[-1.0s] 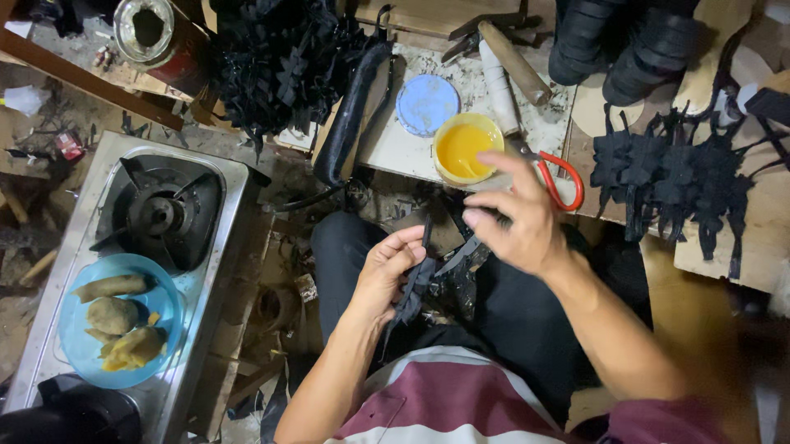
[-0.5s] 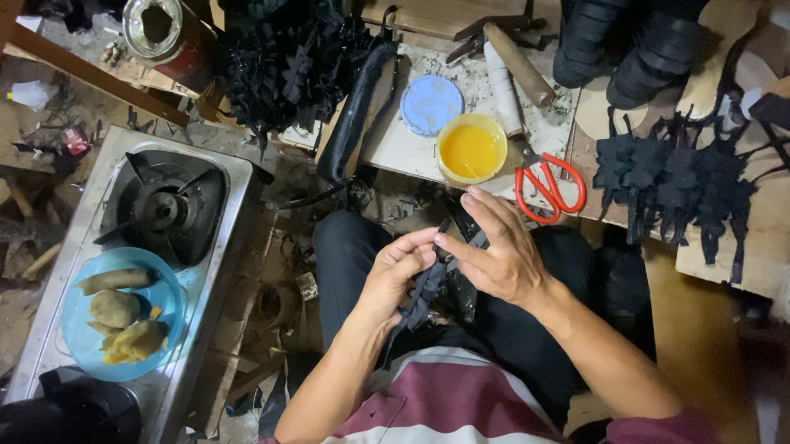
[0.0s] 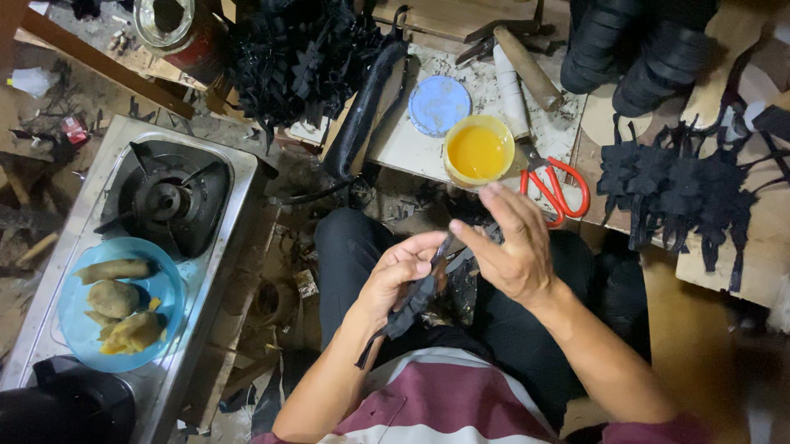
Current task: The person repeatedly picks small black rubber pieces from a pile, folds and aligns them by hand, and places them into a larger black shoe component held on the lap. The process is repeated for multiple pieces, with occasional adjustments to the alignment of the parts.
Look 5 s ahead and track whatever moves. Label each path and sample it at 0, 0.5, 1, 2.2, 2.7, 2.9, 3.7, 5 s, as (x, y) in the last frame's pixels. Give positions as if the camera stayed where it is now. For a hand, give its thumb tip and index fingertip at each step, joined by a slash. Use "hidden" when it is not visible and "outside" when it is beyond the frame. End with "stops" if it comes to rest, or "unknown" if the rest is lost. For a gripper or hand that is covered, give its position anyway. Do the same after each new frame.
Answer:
black flower-shaped rubber strap: (417, 296) (430, 277) (451, 228) (427, 200) (424, 193) (427, 194) (422, 186) (738, 215)
left hand: (428, 268)/(450, 237) (430, 236)/(431, 209) (445, 264)/(449, 264) (440, 234)/(442, 235) (436, 230)/(440, 231) (437, 230)/(443, 235) (431, 220)/(434, 222) (366, 193)/(337, 148)
right hand: (476, 228)/(453, 222) (457, 251)/(460, 209) (461, 232)/(480, 179) (455, 261)/(464, 224) (462, 262)/(450, 245) (464, 259)/(448, 243) (475, 267)/(458, 257) (728, 234)/outside

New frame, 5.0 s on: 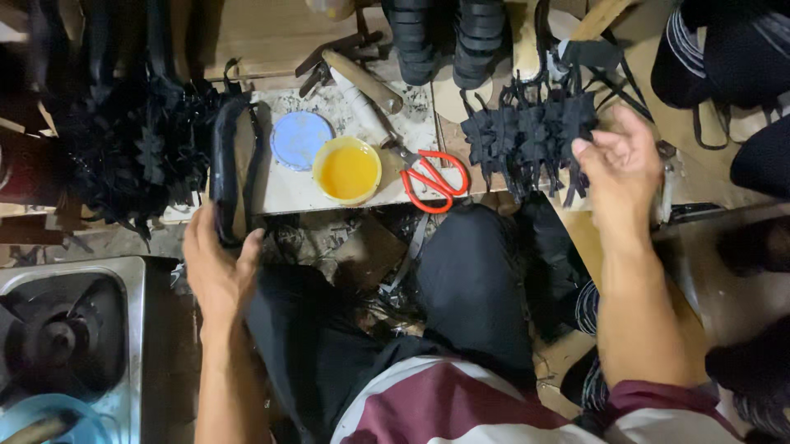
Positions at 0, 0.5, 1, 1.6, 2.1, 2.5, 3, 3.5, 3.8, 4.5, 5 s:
wooden shoe last with black sole: (235, 166) (242, 146) (207, 43) (216, 1) (224, 20) stops
black flower-shaped rubber strap: hidden hidden hidden hidden hidden hidden hidden hidden (166, 64) (309, 204) (326, 248)
narrow black rubber strip: hidden hidden hidden hidden hidden (243, 96) (242, 124) (244, 134) stops
left hand: (259, 234)/(207, 202) (256, 209)/(200, 161) (218, 92)/(151, 57) (238, 26)/outside (244, 83)/(206, 57) (237, 104)/(223, 96) (247, 130)/(218, 97) (225, 49)/(225, 52) (126, 12)/(131, 15) (281, 194)/(287, 199) (304, 242)/(299, 221)
right hand: (576, 145)/(617, 103) (468, 242)/(469, 214) (438, 255)/(433, 233) (427, 244)/(421, 227) (428, 249)/(422, 229) (428, 247)/(422, 227) (429, 247)/(425, 227) (428, 248)/(425, 229) (428, 249)/(425, 231) (346, 251)/(338, 227) (336, 251)/(330, 206)

